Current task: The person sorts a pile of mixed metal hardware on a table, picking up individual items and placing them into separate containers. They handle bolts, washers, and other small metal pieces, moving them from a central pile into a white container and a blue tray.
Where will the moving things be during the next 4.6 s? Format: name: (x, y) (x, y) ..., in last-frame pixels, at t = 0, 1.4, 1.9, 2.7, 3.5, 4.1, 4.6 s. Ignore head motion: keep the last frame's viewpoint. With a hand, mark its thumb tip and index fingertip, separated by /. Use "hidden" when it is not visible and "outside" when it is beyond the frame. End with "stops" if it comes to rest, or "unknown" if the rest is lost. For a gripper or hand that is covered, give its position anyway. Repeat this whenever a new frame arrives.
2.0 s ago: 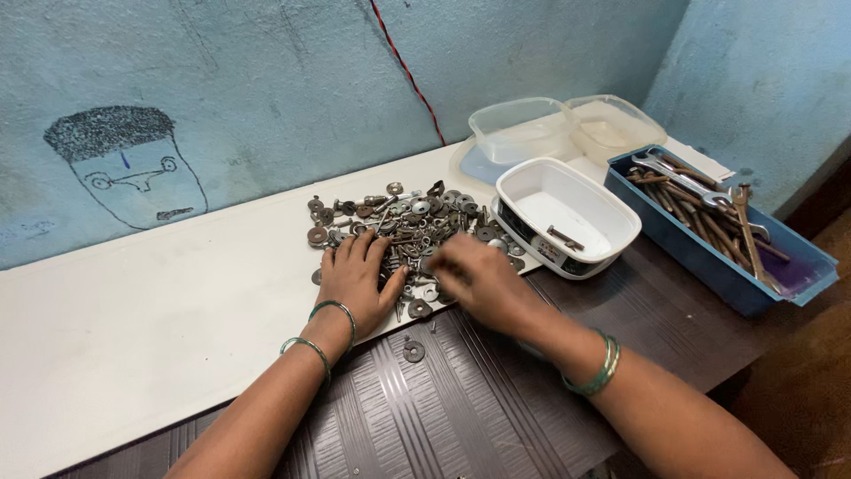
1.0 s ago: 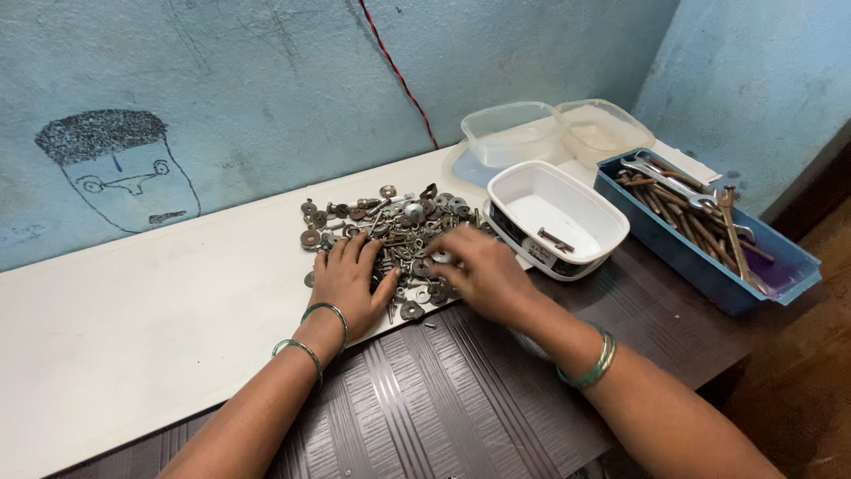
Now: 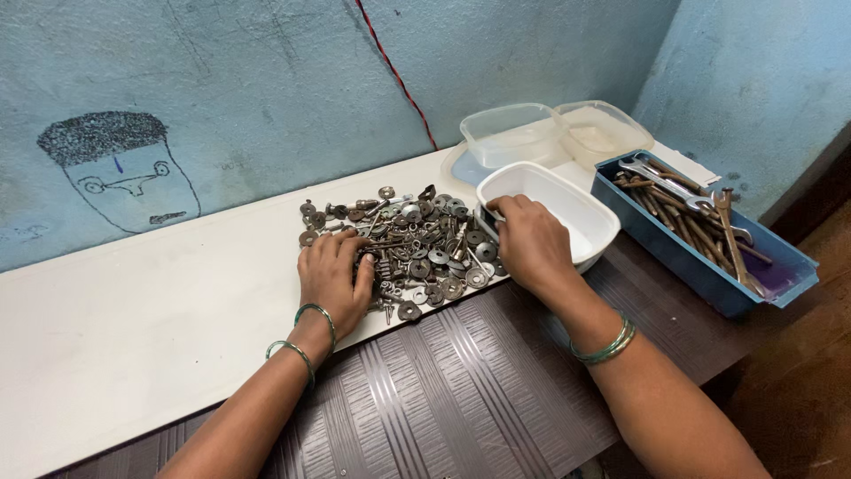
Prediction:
short dark bolt: (491, 212) (548, 240) (548, 240) hidden hidden hidden hidden
left hand: (366, 260)/(362, 241) (353, 237)/(339, 239) (372, 226)/(364, 225) (353, 215)/(366, 204) (461, 193)/(457, 175) (420, 231)/(418, 221) (432, 222)/(428, 211)
right hand: (503, 223)/(493, 207) (441, 274)/(436, 266) (443, 253)/(441, 240) (505, 194)/(505, 194) (510, 190)/(510, 187) (503, 204)/(509, 199) (476, 211)/(476, 201)

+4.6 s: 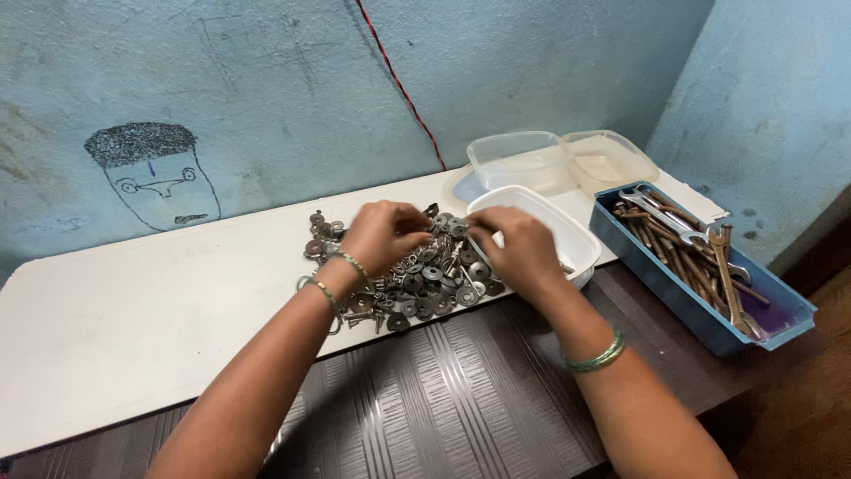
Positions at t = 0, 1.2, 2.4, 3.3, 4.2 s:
left hand: (428, 238)/(426, 227) (353, 250)/(357, 243) (348, 273)/(353, 272) (340, 262)/(334, 252) (348, 250)/(337, 246)
right hand: (470, 229)/(470, 220) (466, 235)/(467, 226) (501, 223)/(508, 225) (515, 227)/(518, 222) (478, 236)/(482, 230)

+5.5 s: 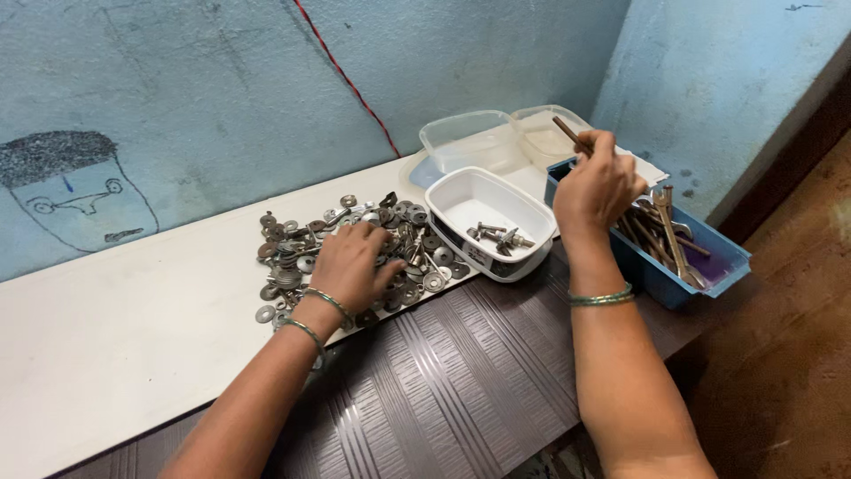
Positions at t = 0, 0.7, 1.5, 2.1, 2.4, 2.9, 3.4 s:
long rusty metal rod: (573, 137) (585, 150) (690, 246) stops
white plastic container: (489, 221) (489, 221) (489, 221) (499, 207) (509, 207) stops
left hand: (401, 266)/(386, 240) (407, 269)/(381, 235) (405, 265)/(379, 232) (403, 269)/(378, 235) (407, 269)/(378, 240) (408, 269)/(379, 237) (370, 235)/(335, 224)
right hand: (581, 153)/(583, 143) (598, 166)/(591, 151) (492, 229)/(486, 215) (457, 220)/(451, 207) (448, 218)/(449, 199) (409, 238)/(408, 215) (407, 240)/(416, 203)

